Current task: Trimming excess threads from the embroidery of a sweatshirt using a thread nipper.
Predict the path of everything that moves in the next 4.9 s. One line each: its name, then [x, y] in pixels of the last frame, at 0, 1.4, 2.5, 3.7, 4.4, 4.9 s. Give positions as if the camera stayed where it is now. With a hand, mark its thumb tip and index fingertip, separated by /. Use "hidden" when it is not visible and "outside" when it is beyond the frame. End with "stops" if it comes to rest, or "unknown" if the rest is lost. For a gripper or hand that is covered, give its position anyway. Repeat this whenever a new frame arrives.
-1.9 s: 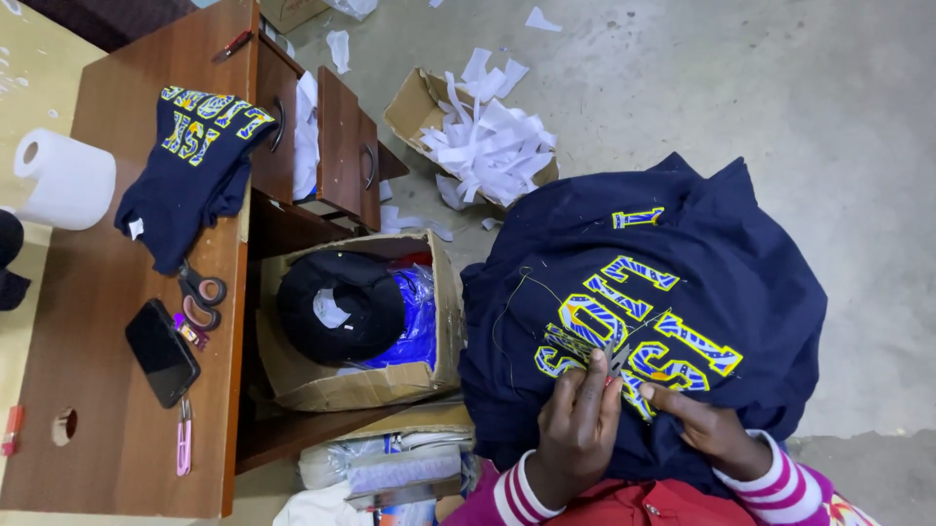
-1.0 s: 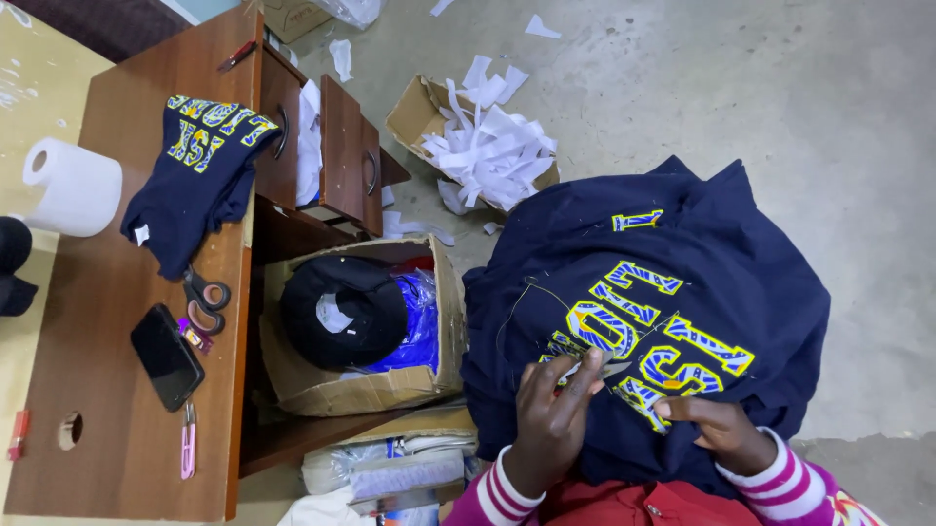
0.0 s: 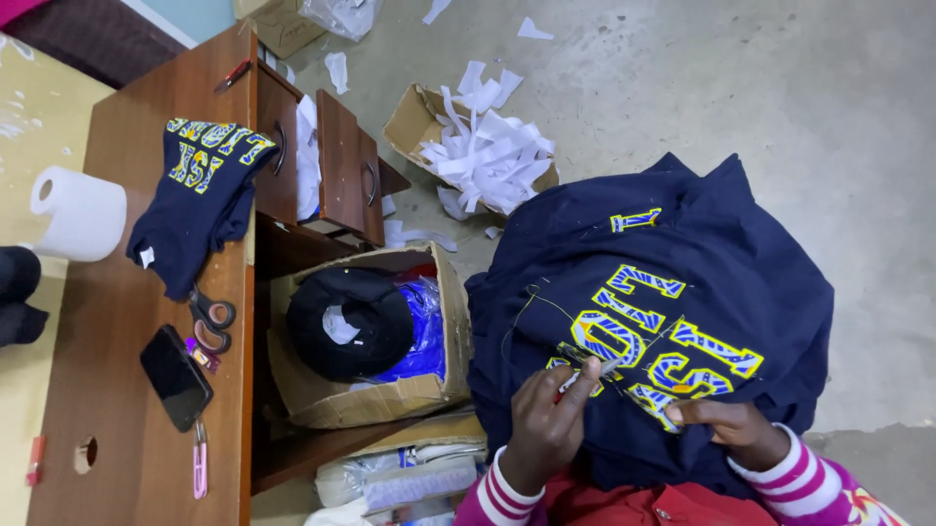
thread nipper with red handle: [586, 374] [574, 374] [588, 370] [614, 369] [615, 361] [611, 358]
left hand: [572, 386]/[593, 362] [573, 386]/[564, 362] [582, 383]/[576, 355] [613, 384]/[618, 356] [605, 363]/[625, 345] [610, 363]/[619, 340]
right hand: [665, 407]/[642, 364] [654, 348]/[618, 340] [652, 409]/[652, 368] [678, 360]/[657, 344] [671, 404]/[658, 379] [676, 402]/[655, 376]

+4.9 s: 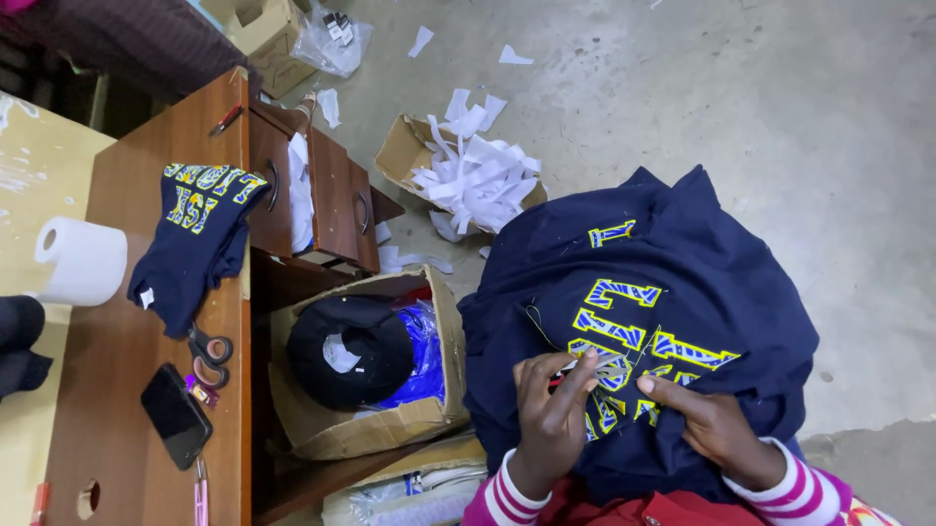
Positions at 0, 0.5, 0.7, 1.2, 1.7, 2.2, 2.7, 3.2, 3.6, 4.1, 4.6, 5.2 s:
thread nipper with red handle: [588, 368] [592, 369] [591, 372] [594, 376] [594, 373] [607, 381] [621, 383] stops
left hand: [589, 373]/[592, 351] [588, 374]/[592, 354] [585, 372]/[594, 359] [565, 382]/[594, 361] [594, 382]/[591, 360] [606, 390]/[605, 368] [612, 390]/[620, 367] [612, 391]/[604, 365] [612, 388]/[604, 364] [617, 384]/[611, 363] [609, 386]/[605, 362] [609, 387]/[606, 363]
right hand: [667, 408]/[643, 383] [653, 406]/[640, 376] [656, 404]/[639, 377] [643, 377]/[634, 336] [662, 405]/[638, 386] [667, 404]/[637, 387] [663, 420]/[632, 400] [634, 392]/[630, 351] [635, 397]/[631, 353] [635, 401]/[622, 360] stops

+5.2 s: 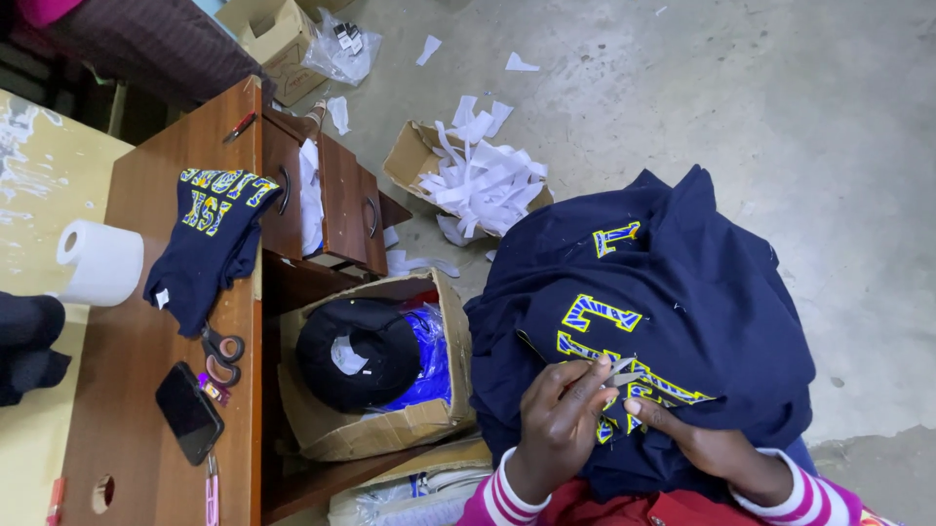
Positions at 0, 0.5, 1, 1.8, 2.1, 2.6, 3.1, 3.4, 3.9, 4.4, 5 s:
thread nipper with red handle: [614, 376] [617, 376] [608, 377] [611, 376] [595, 374] [611, 378] [611, 378] [609, 378] [598, 376] [578, 392] [585, 387]
left hand: [608, 383]/[604, 359] [614, 382]/[613, 362] [607, 387]/[599, 361] [609, 389]/[602, 360] [592, 388]/[587, 357] [607, 389]/[600, 363] [602, 391]/[601, 364] [600, 388]/[598, 363] [588, 389]/[593, 358] [627, 397]/[591, 345] [607, 368]/[610, 361]

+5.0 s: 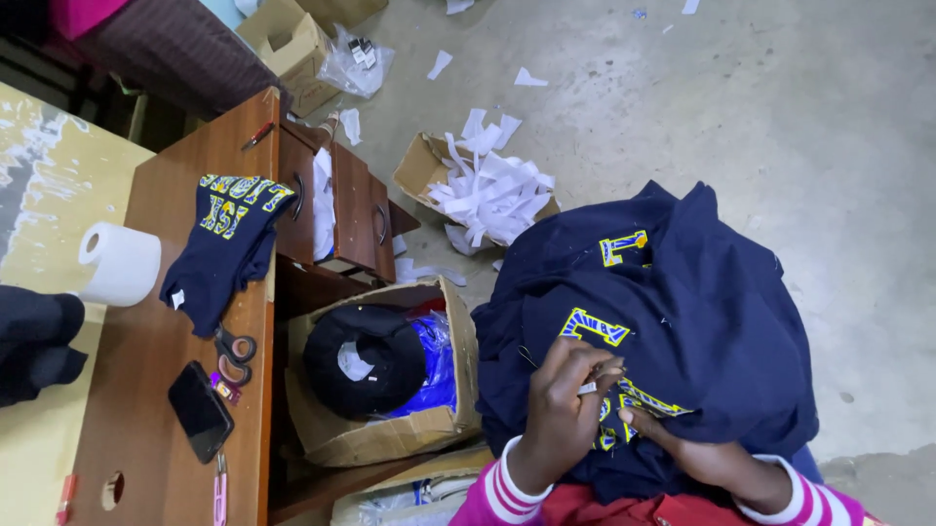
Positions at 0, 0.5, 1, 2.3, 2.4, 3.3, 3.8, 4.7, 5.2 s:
thread nipper with red handle: [591, 386] [575, 382] [585, 379] [598, 456] [585, 428] [602, 386] [603, 385] [617, 380] [616, 382]
left hand: [612, 368]/[615, 361] [599, 365]/[599, 354] [592, 360]/[595, 369] [633, 464]/[636, 466] [626, 431]/[628, 429] [597, 397]/[601, 369] [595, 398]/[599, 370] [620, 393]/[611, 368] [614, 388]/[606, 368]
right hand: [630, 415]/[632, 368] [630, 417]/[643, 364] [624, 415]/[627, 369] [641, 408]/[631, 386] [636, 408]/[640, 366] [632, 407]/[634, 360] [631, 409]/[634, 363] [683, 423]/[671, 395] [676, 416]/[664, 382]

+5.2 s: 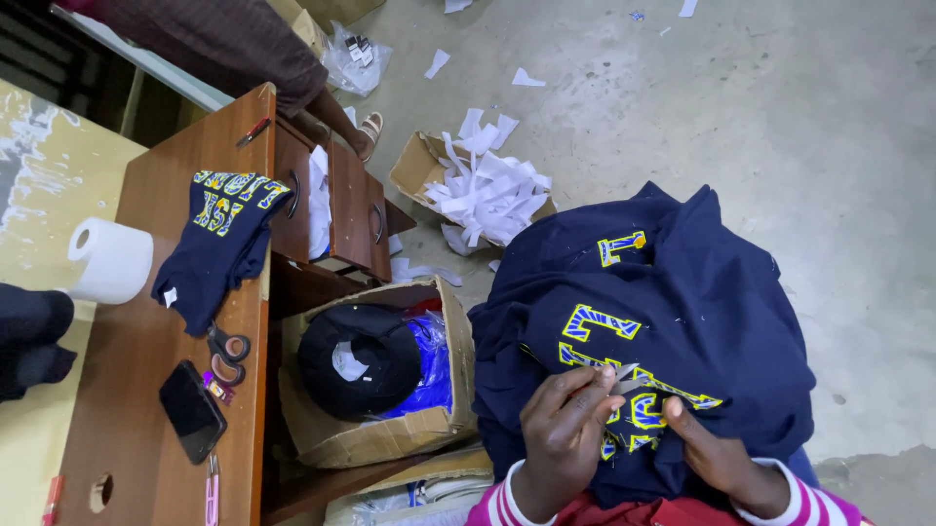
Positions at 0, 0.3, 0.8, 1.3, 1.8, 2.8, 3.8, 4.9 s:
thread nipper with red handle: [619, 383] [613, 377] [648, 396] [651, 391] [647, 388] [674, 418] [592, 396] [612, 390]
navy sweatshirt with ISK LIONS embroidery: [645, 368] [644, 366] [655, 364] [655, 374] [653, 371] [655, 366] [621, 361] [626, 362]
left hand: [616, 389]/[609, 369] [613, 384]/[612, 369] [645, 408]/[643, 386] [649, 405]/[646, 384] [634, 405]/[640, 386] [672, 435]/[667, 409] [592, 408]/[582, 385] [612, 405]/[603, 386]
right hand: [675, 417]/[663, 383] [673, 402]/[661, 366] [698, 417]/[693, 365] [669, 407]/[651, 367] [671, 405]/[655, 367] [699, 383]/[686, 355] [657, 362]/[637, 334] [669, 370]/[652, 344]

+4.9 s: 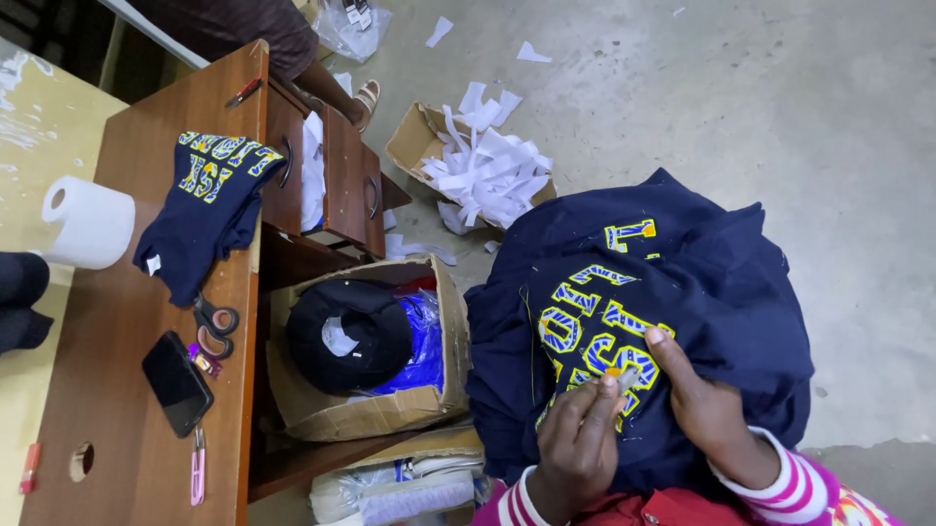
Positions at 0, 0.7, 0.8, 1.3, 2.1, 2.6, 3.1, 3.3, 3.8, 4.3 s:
thread nipper with red handle: [620, 384] [620, 382] [618, 390] [628, 401] [639, 406] [618, 417] [626, 393] [643, 399] [630, 390] [629, 389]
navy sweatshirt with ISK LIONS embroidery: [629, 354] [635, 352] [635, 351] [632, 360] [639, 360] [640, 343] [647, 355] [643, 359] [646, 361] [651, 365]
left hand: [620, 400]/[612, 380] [617, 392]/[611, 376] [622, 400]/[608, 382] [625, 413]/[620, 394] [639, 420]/[634, 401] [636, 420]/[641, 414] [626, 405]/[617, 380] [641, 412]/[634, 389] [629, 398]/[621, 384] [624, 397]/[619, 380]
right hand: [672, 364]/[657, 337] [680, 365]/[663, 339] [674, 360]/[667, 330] [679, 365]/[661, 334] [673, 331]/[661, 306] [676, 416]/[667, 371] [712, 385]/[698, 360] [703, 393]/[690, 367] [709, 403]/[699, 383] [712, 367]/[671, 351]

